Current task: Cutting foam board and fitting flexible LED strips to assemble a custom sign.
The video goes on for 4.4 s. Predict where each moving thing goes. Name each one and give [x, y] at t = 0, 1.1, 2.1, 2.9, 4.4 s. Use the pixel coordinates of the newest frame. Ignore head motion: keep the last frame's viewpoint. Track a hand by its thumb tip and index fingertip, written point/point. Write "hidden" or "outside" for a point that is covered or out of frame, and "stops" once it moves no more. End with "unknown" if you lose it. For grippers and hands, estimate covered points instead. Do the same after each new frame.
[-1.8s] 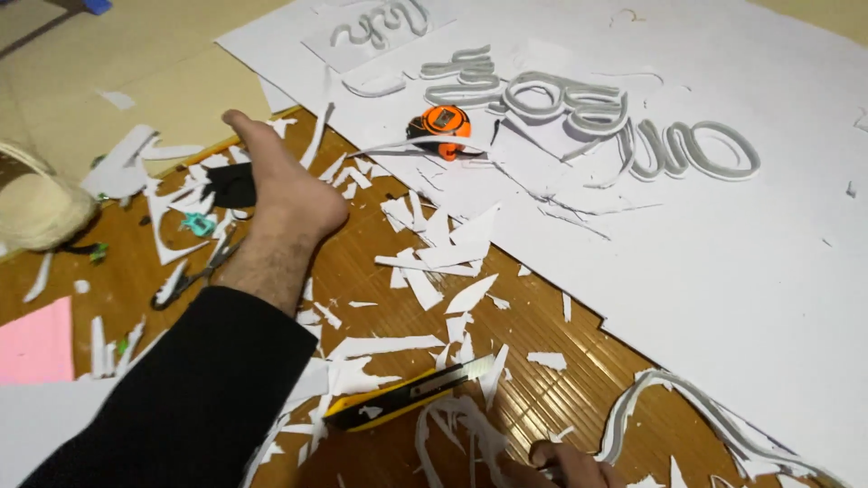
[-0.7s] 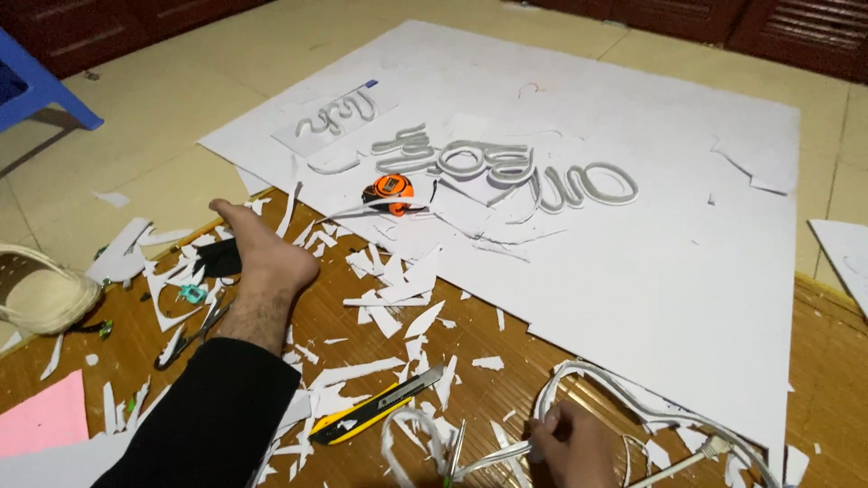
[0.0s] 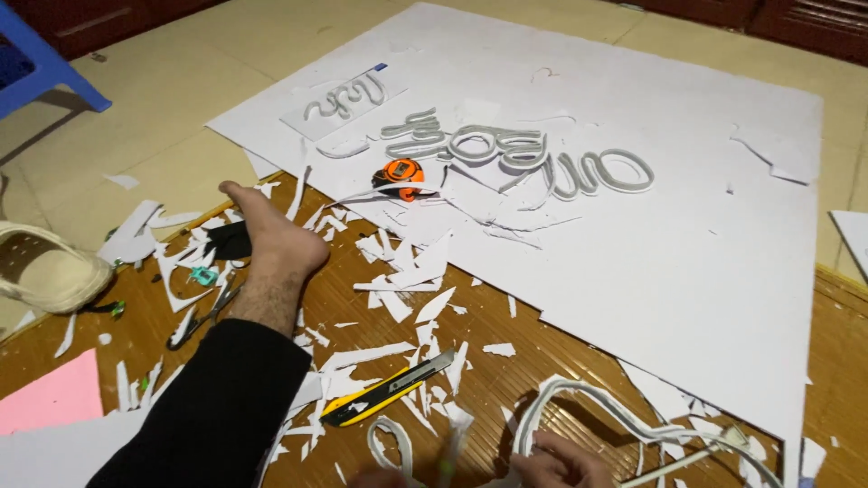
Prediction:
curved white foam cutout with LED strip: [553, 386] [555, 386] [547, 389] [537, 397] [580, 433]
green-handled scissors: [449, 458] [490, 449] [486, 459] [483, 460] [483, 477]
left hand: [237, 202]/[239, 210] [226, 201]/[257, 211] [260, 202]/[252, 215] [241, 201]/[253, 217] [233, 205]/[254, 215]
right hand: [523, 469]/[521, 449] [519, 471]/[509, 454] [524, 476]/[507, 454] outside/[490, 468] [565, 433]/[542, 457]

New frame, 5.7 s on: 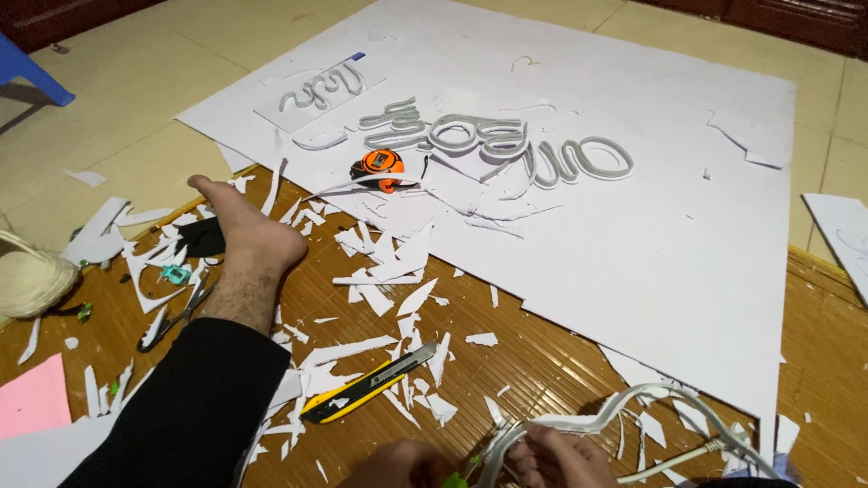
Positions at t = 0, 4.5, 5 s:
green-handled scissors: [467, 469] [465, 435] [473, 435]
left hand: [189, 192]/[222, 206] [210, 191]/[237, 211] [201, 189]/[235, 215]

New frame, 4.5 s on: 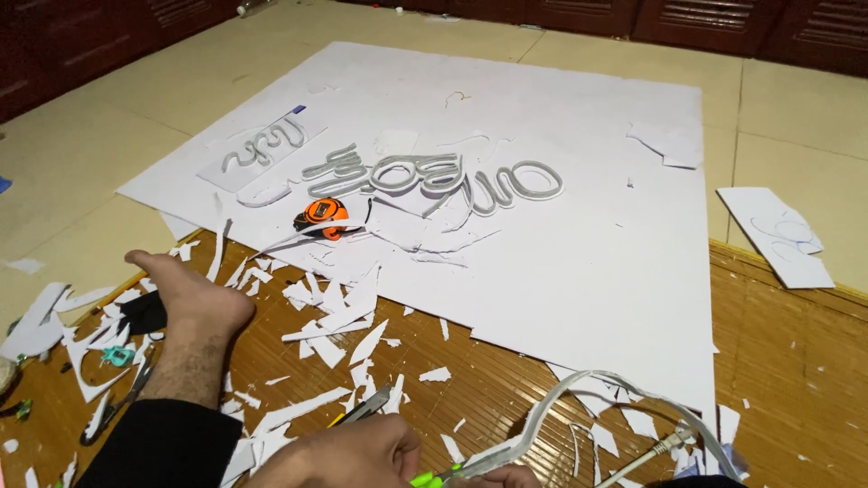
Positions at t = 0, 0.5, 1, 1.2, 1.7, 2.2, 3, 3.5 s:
curved white foam cutout with LED strip: hidden hidden [550, 389] [551, 386] [550, 396] [550, 401] [551, 396] [532, 391]
green-handled scissors: [434, 477] [442, 475] hidden hidden hidden hidden [369, 463] [350, 472]
left hand: [134, 270]/[173, 283] [123, 271]/[170, 287] [137, 265]/[184, 281] [134, 250]/[179, 274] [133, 263]/[172, 279] [178, 248]/[164, 273] [132, 260]/[178, 277] [130, 255]/[174, 270]

